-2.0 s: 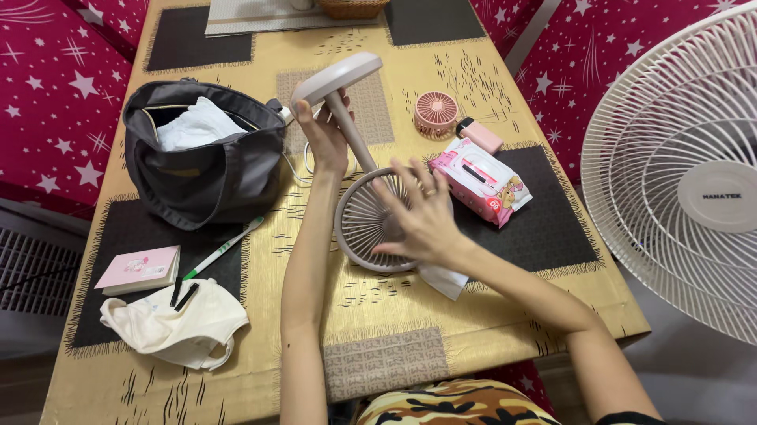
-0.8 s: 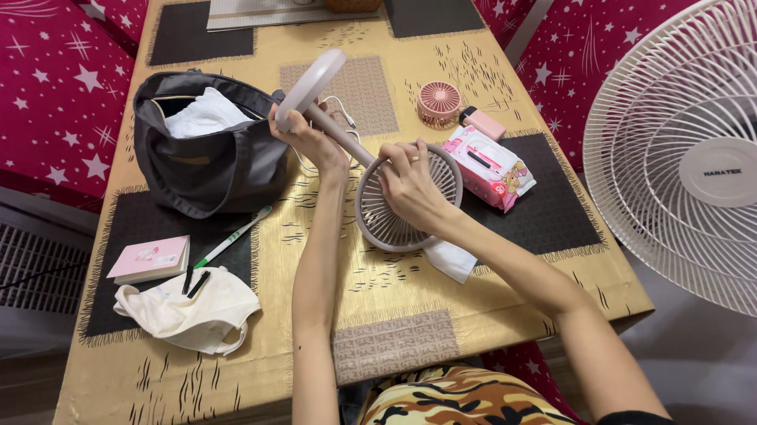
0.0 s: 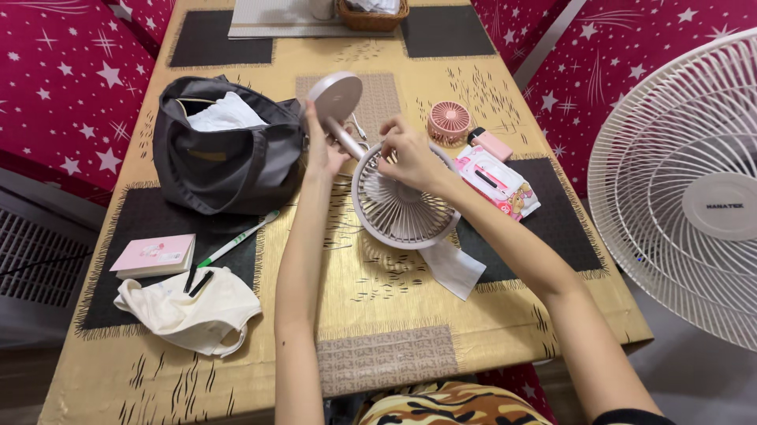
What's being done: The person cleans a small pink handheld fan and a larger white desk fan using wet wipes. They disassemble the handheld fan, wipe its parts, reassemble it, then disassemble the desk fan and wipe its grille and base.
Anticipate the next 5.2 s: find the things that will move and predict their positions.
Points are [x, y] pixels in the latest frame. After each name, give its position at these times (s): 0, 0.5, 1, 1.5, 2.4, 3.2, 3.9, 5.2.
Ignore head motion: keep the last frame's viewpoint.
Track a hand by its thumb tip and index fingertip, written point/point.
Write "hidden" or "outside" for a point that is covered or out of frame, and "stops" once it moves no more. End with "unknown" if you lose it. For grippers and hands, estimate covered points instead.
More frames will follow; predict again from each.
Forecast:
small white desk fan: [378, 168] [383, 164] [393, 166] [390, 168] [393, 166] [377, 182] [384, 182] [399, 161]
round front fan grille: [406, 196] [407, 186] [419, 186] [418, 189] [421, 187] [400, 204] [406, 204] [428, 176]
left hand: [305, 108]/[340, 120] [315, 115]/[341, 128] [355, 164]/[373, 162] [357, 164]/[373, 158] [355, 163]/[372, 158] [365, 161]/[378, 158] [368, 172]/[384, 172] [360, 170]/[382, 170]
right hand: [382, 164]/[389, 159] [380, 156]/[386, 149] [383, 157]/[384, 152] [378, 162]/[380, 156] [374, 170]/[387, 165] [371, 176]/[374, 165] [398, 183]/[400, 166] [400, 162]/[404, 158]

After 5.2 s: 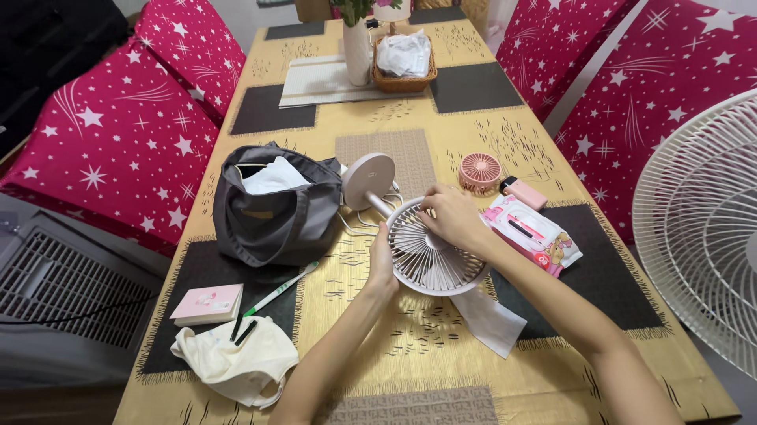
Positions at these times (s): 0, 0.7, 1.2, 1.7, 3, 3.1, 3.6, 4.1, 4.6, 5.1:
small white desk fan: [410, 227] [413, 227] [412, 225] [413, 222] [331, 145] [331, 145] [331, 145] [419, 187] [454, 191] [452, 198]
round front fan grille: [436, 244] [439, 245] [436, 244] [438, 242] [378, 180] [378, 180] [378, 180] [452, 202] [491, 199] [495, 202]
left hand: [382, 223]/[404, 222] [382, 227]/[402, 226] [382, 226]/[403, 225] [377, 224]/[389, 222] [285, 324]/[290, 289] [281, 313]/[289, 285] [337, 254]/[328, 195] [424, 211]/[412, 186] [424, 192]/[432, 201] [421, 193]/[430, 194]
right hand: [420, 216]/[424, 212] [414, 214]/[425, 205] [415, 214]/[421, 205] [411, 222]/[413, 209] [298, 326]/[295, 295] [306, 333]/[297, 291] [338, 274]/[337, 206] [438, 214]/[441, 194] [450, 189]/[451, 176] [449, 190]/[451, 179]

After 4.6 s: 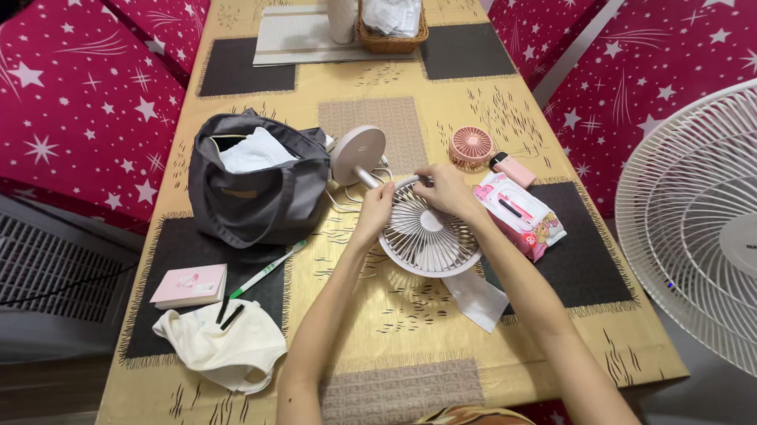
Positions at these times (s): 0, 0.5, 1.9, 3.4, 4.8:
small white desk fan: [403, 205] [403, 210] [404, 211] [408, 223] [408, 223]
round front fan grille: [431, 226] [430, 231] [433, 236] [335, 355] [401, 349]
white wet wipe: [477, 299] [477, 299] [477, 299] [477, 299] [480, 277]
left hand: [391, 186]/[400, 193] [388, 187]/[398, 186] [375, 179]/[392, 184] [305, 336]/[284, 315] [364, 330]/[362, 313]
right hand: [415, 184]/[417, 170] [413, 187]/[416, 175] [403, 188]/[411, 185] [355, 294]/[343, 293] [498, 282]/[498, 276]

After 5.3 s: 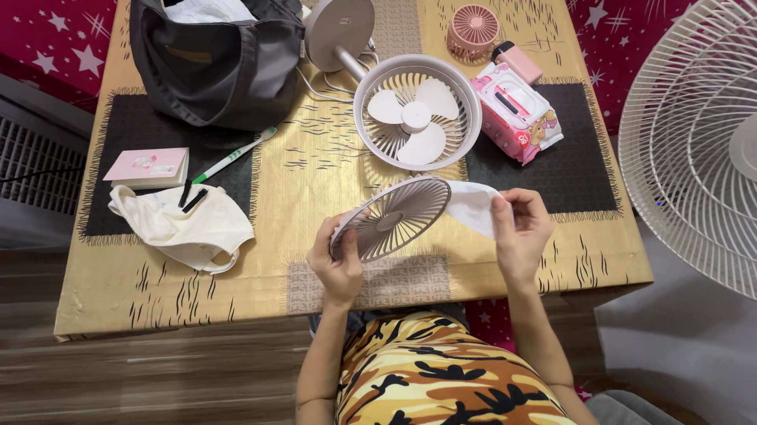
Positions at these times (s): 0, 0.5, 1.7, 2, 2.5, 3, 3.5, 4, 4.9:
round front fan grille: [390, 220] [402, 223] [335, 237] stops
white wet wipe: [473, 207] [465, 227] [432, 246] [443, 241] [449, 236] [424, 241] [434, 236] [432, 247] [435, 241]
left hand: [352, 227]/[349, 213] [368, 233]/[359, 216] [414, 265]/[406, 219] [411, 244]/[408, 240] [435, 248]/[433, 227] [422, 223]/[429, 213] [408, 218]/[420, 201] [413, 263]/[419, 255] [425, 261]/[422, 243]
right hand: [496, 200]/[502, 196] [467, 221]/[470, 214] [438, 230]/[435, 223] [452, 226]/[458, 198] [460, 233]/[458, 213] [488, 253]/[475, 200] [450, 239]/[455, 229] [456, 260]/[446, 248] [443, 234]/[442, 230]

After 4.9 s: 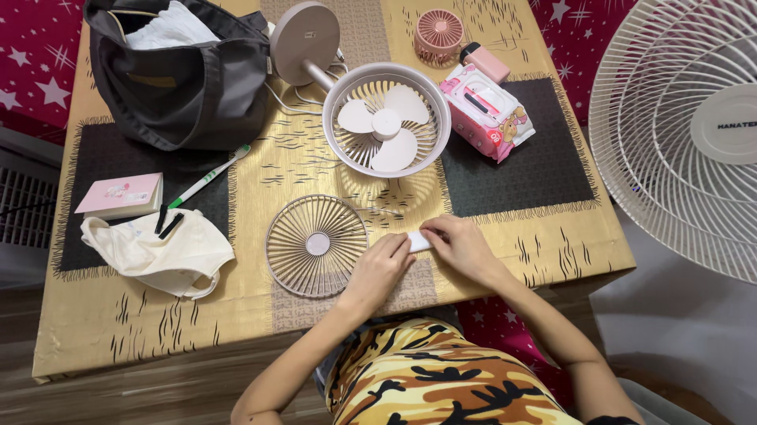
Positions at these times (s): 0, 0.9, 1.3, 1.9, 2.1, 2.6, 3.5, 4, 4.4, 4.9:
round front fan grille: [317, 244] [317, 244] [317, 244] [317, 244] [317, 244] [317, 244] [354, 243] [390, 231] stops
white wet wipe: [419, 241] [410, 239] [411, 240] [407, 235] [406, 236] [383, 247] [404, 229] [418, 214] [420, 206] [420, 205]
left hand: [411, 261]/[406, 244] [397, 253]/[403, 245] [394, 251]/[400, 239] [399, 248]/[395, 236] [389, 237]/[393, 226] [383, 251]/[376, 242] [327, 239]/[308, 226] [375, 239]/[366, 224] [378, 235]/[372, 220] [380, 231]/[375, 215]
right hand: [426, 234]/[425, 229] [422, 242]/[422, 237] [417, 251]/[419, 240] [414, 241]/[415, 232] [410, 245]/[414, 231] [398, 255]/[387, 241] [412, 238]/[410, 224] [417, 225]/[425, 220] [422, 217]/[423, 216] [426, 215]/[423, 210]

